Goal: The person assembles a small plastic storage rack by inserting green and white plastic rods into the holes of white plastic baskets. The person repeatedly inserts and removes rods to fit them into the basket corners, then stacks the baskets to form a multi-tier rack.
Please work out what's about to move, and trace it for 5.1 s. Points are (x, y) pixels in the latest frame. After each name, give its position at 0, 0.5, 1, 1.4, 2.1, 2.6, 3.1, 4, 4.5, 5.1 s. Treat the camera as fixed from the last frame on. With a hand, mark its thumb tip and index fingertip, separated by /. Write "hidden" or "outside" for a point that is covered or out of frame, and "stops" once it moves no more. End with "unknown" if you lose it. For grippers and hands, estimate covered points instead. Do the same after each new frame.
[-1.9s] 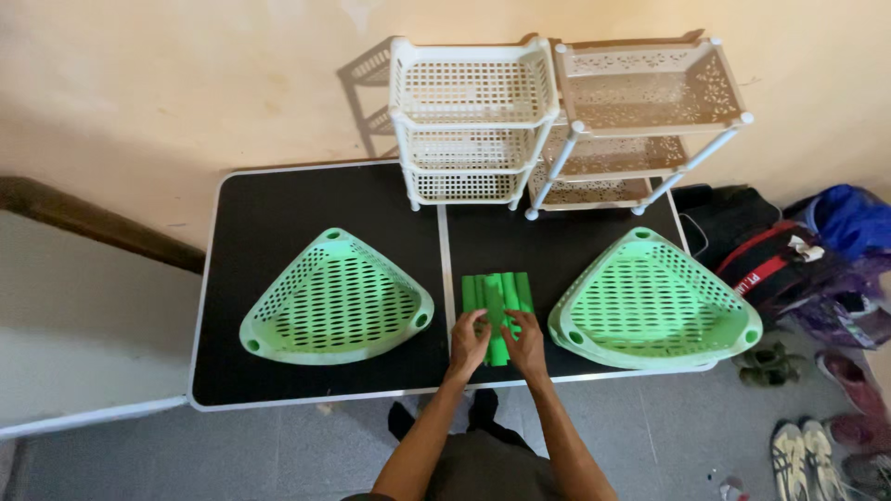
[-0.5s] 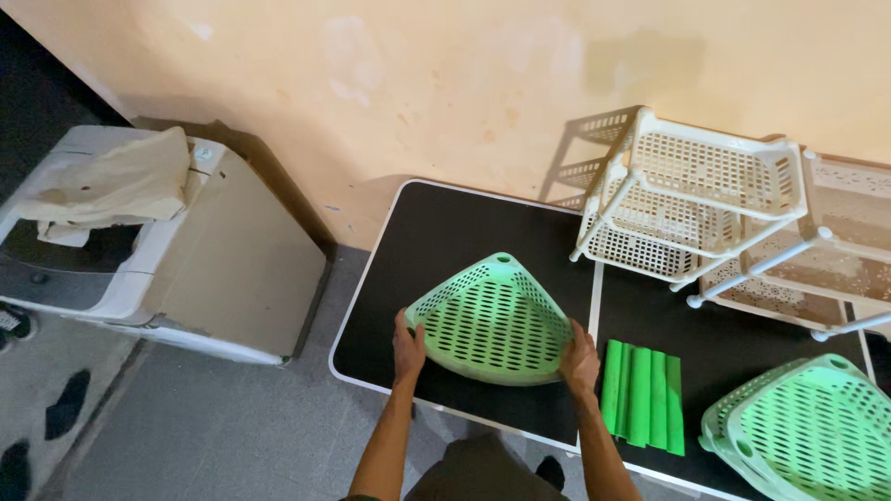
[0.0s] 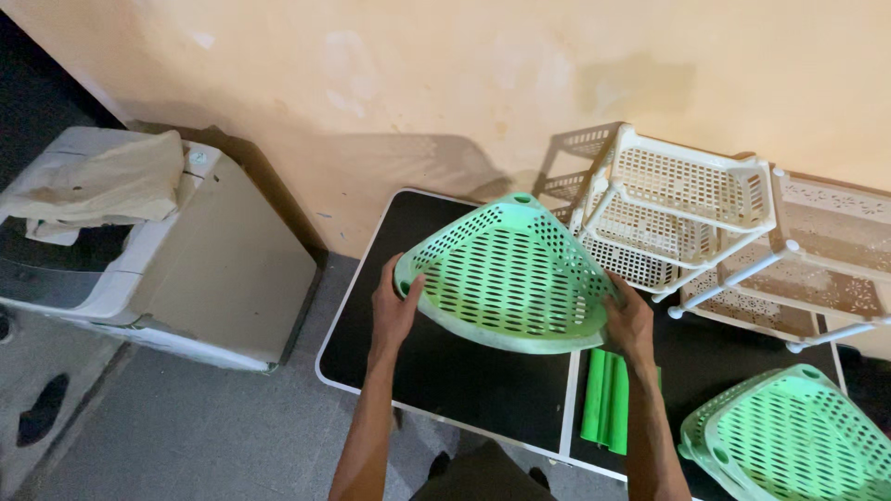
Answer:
green triangular basket: (508, 278) (527, 292) (526, 311) (496, 314) (458, 317) (461, 298) (468, 279) (428, 271) (439, 302) (437, 308)
short green plastic rod: hidden (425, 305) (436, 329) (452, 305) (502, 327) (511, 330) (506, 350) (537, 330) (515, 351) (511, 360)
short green plastic rod: hidden (614, 356) (621, 346) (596, 329) (515, 294) (482, 243) (495, 214) hidden hidden hidden
left hand: (421, 278)/(402, 257) (410, 274)/(420, 245) (435, 281)/(430, 266) (417, 274)/(421, 279) (443, 317)/(441, 296) (489, 342)/(475, 298) (488, 342)/(485, 310) (500, 359)/(489, 321) (492, 378)/(492, 347) (485, 391)/(486, 357)
right hand: (604, 299)/(609, 276) (633, 294)/(622, 282) (635, 285)/(610, 287) (581, 290)/(577, 280) (534, 304)/(522, 286) (497, 351)/(496, 313) (492, 361)/(490, 326) (518, 322)/(511, 308) (498, 348)/(502, 340) (495, 359)/(499, 352)

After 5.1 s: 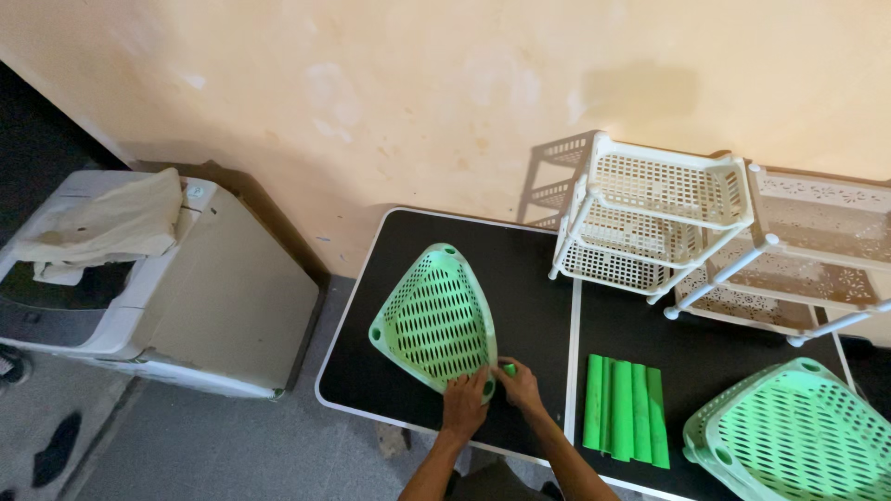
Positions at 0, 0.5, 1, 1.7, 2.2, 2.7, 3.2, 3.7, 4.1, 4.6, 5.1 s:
short green plastic rod: (510, 369) (523, 348) (526, 338) (559, 344) (641, 382) (578, 394) (568, 400) (570, 404) (569, 416) stops
left hand: (484, 401)/(483, 368) (494, 410)/(482, 365) (512, 330)/(530, 341) (550, 353)/(554, 335) (640, 391)/(625, 366) (578, 399)/(570, 386) (564, 404)/(556, 391) (559, 401)/(552, 396) (495, 368)/(495, 361) (383, 327)/(353, 306) (387, 324)/(373, 311)
right hand: (493, 369)/(497, 361) (514, 339)/(509, 330) (506, 358)/(503, 325) (554, 360)/(557, 326) (651, 407)/(656, 368) (584, 423)/(584, 402) (558, 428)/(564, 403) (563, 414)/(570, 394) (515, 384)/(517, 368) (411, 375)/(417, 337) (415, 376)/(408, 356)

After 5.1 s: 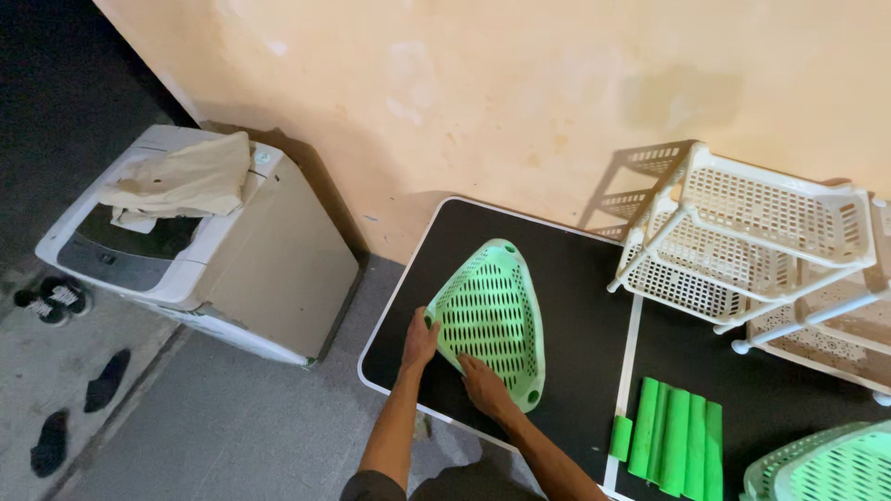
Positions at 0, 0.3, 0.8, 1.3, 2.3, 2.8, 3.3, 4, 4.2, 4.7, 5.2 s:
green triangular basket: (490, 323) (487, 283) (591, 320) (582, 366) (608, 366) (571, 331) (527, 299) (518, 337) (518, 339) (512, 339) (511, 338)
short green plastic rod: hidden hidden (565, 368) (645, 348) (696, 360) (705, 352) (628, 358) (576, 390) (588, 391) (633, 351) (622, 349)
short green plastic rod: hidden hidden hidden (574, 479) (618, 486) (607, 452) hidden hidden hidden hidden hidden
left hand: (440, 319)/(428, 304) (444, 303)/(415, 284) (572, 326)/(564, 299) (617, 336)/(622, 306) (630, 344)/(626, 304) (538, 317)/(540, 291) (578, 386)/(590, 363) (541, 412)/(554, 400) (536, 417)/(552, 400) (562, 403)/(559, 381) (598, 344)/(603, 337)
right hand: (464, 377)/(458, 355) (502, 340)/(493, 324) (657, 324)/(658, 299) (625, 365)/(631, 331) (638, 368)/(677, 326) (669, 353)/(676, 324) (606, 349)/(605, 340) (559, 383)/(566, 383) (569, 382)/(576, 388) (613, 356)/(611, 323) (609, 378)/(624, 341)

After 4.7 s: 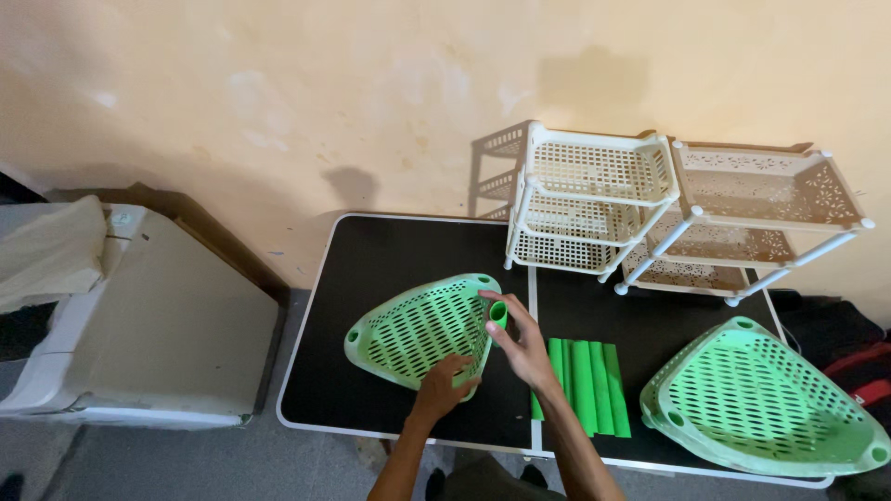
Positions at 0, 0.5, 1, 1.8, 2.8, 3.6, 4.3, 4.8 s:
green triangular basket: (425, 334) (423, 333) (423, 333) (423, 333) (423, 333) (423, 333) (428, 329) (407, 309)
short green plastic rod: (497, 316) (488, 317) (492, 317) (533, 345) (540, 356) stops
left hand: (475, 380)/(471, 360) (473, 317)/(481, 310) (491, 330)/(488, 305) (528, 349)/(526, 324) (545, 360)/(538, 339) (483, 327)/(481, 315) (356, 351)/(341, 327) (344, 342)/(339, 323)
right hand: (484, 325)/(480, 296) (484, 346)/(488, 309) (495, 342)/(504, 315) (540, 341)/(538, 328) (559, 385)/(556, 371) (518, 345)/(515, 337) (396, 382)/(385, 360) (411, 322)/(392, 310)

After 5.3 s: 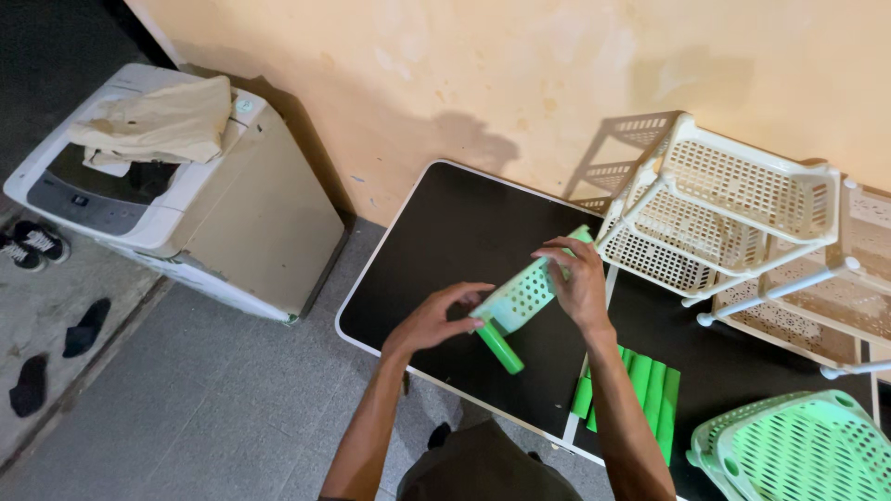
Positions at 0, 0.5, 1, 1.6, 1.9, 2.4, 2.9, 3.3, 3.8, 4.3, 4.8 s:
green triangular basket: (526, 292) (502, 321) (506, 304) (526, 330) (518, 300) (460, 276) (447, 307) stops
short green plastic rod: (500, 348) (545, 313) (564, 321) (579, 338) (613, 324) (553, 331) (535, 350) (604, 322) (618, 330) (634, 301) (634, 311)
left hand: (483, 324)/(492, 290) (525, 296)/(509, 287) (549, 308)/(538, 285) (531, 308)/(523, 291) (548, 322)/(539, 300) (527, 348)/(533, 322) (511, 367)/(514, 343) (522, 372)/(510, 345) (586, 320)/(597, 339) (625, 310)/(621, 284) (618, 324)/(630, 305)
right hand: (549, 265)/(538, 251) (530, 331)/(542, 304) (539, 324)/(548, 293) (545, 334)/(551, 299) (581, 309)/(582, 293) (535, 319)/(534, 326) (517, 341)/(516, 346) (584, 319)/(583, 306) (595, 329)/(604, 310) (619, 324)/(631, 301) (646, 318)/(632, 297)

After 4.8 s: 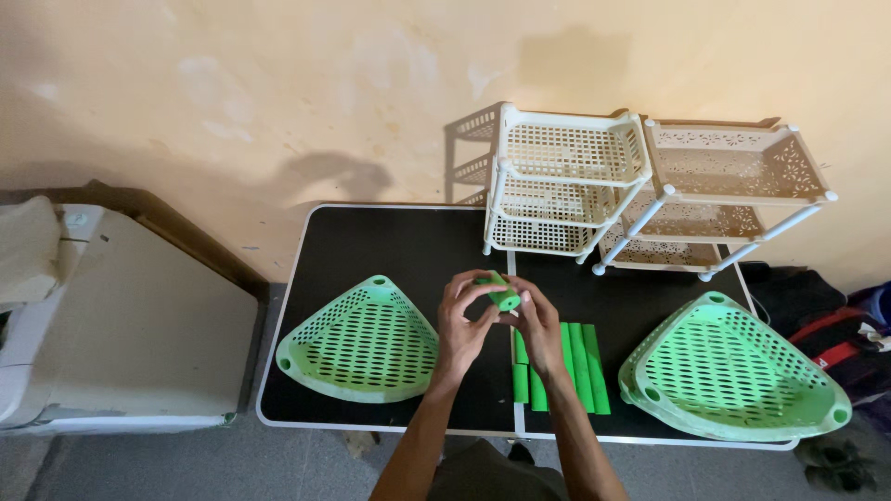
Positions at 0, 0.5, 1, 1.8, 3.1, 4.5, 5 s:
green triangular basket: (361, 344) (361, 344) (361, 344) (361, 344) (352, 347) (422, 299) (433, 301)
short green plastic rod: (501, 292) (503, 293) (518, 301) (506, 336) (492, 343) hidden hidden
left hand: (499, 307)/(500, 287) (494, 305)/(508, 295) (515, 319)/(507, 304) (504, 346)/(500, 335) (298, 353)/(277, 329) (324, 301)/(311, 301) (333, 298)/(319, 297)
right hand: (520, 293)/(506, 278) (514, 305)/(516, 279) (525, 319)/(527, 303) (499, 382)/(503, 349) (412, 329)/(416, 301) (517, 289)/(519, 271) (528, 294)/(530, 275)

